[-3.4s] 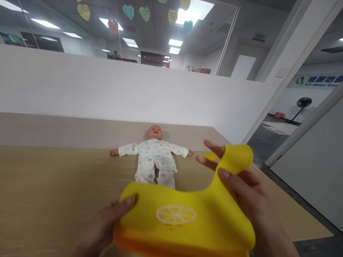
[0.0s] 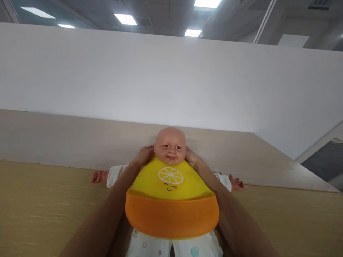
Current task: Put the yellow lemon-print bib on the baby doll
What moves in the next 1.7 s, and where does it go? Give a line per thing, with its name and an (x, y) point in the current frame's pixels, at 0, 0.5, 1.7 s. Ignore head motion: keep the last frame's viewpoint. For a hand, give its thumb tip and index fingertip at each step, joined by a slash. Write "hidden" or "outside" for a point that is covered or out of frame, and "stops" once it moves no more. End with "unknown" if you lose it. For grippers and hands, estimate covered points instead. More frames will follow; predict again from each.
left hand: (158, 150)/(158, 148) (157, 150)/(150, 136) (154, 147)/(153, 145)

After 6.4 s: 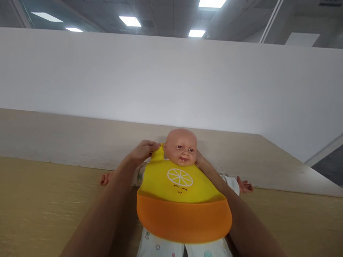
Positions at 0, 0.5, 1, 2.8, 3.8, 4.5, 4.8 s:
yellow lemon-print bib: (181, 191) (181, 189) (178, 189) (175, 178) (177, 181) (176, 176) (177, 176)
baby doll in white pajamas: (183, 216) (183, 215) (182, 214) (179, 228) stops
left hand: (164, 147)/(157, 154) (163, 146)/(160, 150) (164, 145)/(162, 149) (160, 156)/(157, 160) (150, 209)/(151, 189) (149, 202)/(147, 184) (147, 202)/(140, 179)

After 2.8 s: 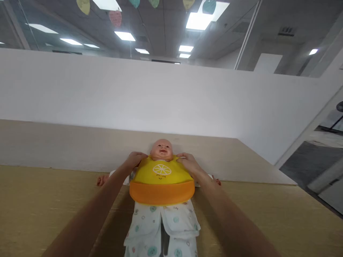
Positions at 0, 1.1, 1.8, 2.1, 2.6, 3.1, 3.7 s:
left hand: (150, 158)/(147, 162) (140, 196)/(141, 184) (139, 193)/(138, 181) (137, 192)/(132, 177) (129, 189)/(131, 186) (124, 190)/(128, 182) (112, 183)/(123, 168)
right hand: (177, 162)/(176, 158) (189, 184)/(189, 180) (187, 183)/(187, 176) (194, 189)/(192, 185) (194, 195)/(192, 195) (191, 201)/(185, 195) (199, 199)/(192, 191)

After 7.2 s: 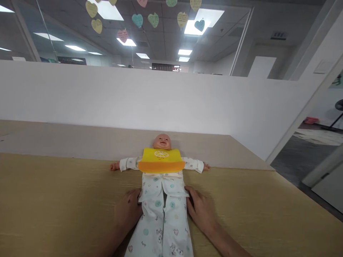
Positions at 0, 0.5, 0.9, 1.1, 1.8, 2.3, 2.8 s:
left hand: (141, 201)/(143, 195) (138, 198)/(143, 197) (136, 197)/(143, 188) (136, 198)/(137, 193) (130, 185)/(131, 185) (151, 142)/(151, 147) (153, 144)/(156, 146)
right hand: (189, 198)/(184, 192) (192, 197)/(188, 192) (190, 201)/(186, 190) (190, 203)/(184, 189) (201, 191)/(196, 179) (176, 145)/(174, 147) (174, 144)/(171, 144)

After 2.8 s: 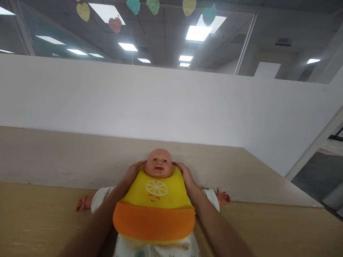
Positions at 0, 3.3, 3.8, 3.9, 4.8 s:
baby doll in white pajamas: (156, 225) outside outside outside outside
left hand: (147, 163)/(151, 164) outside outside outside outside/(136, 250)

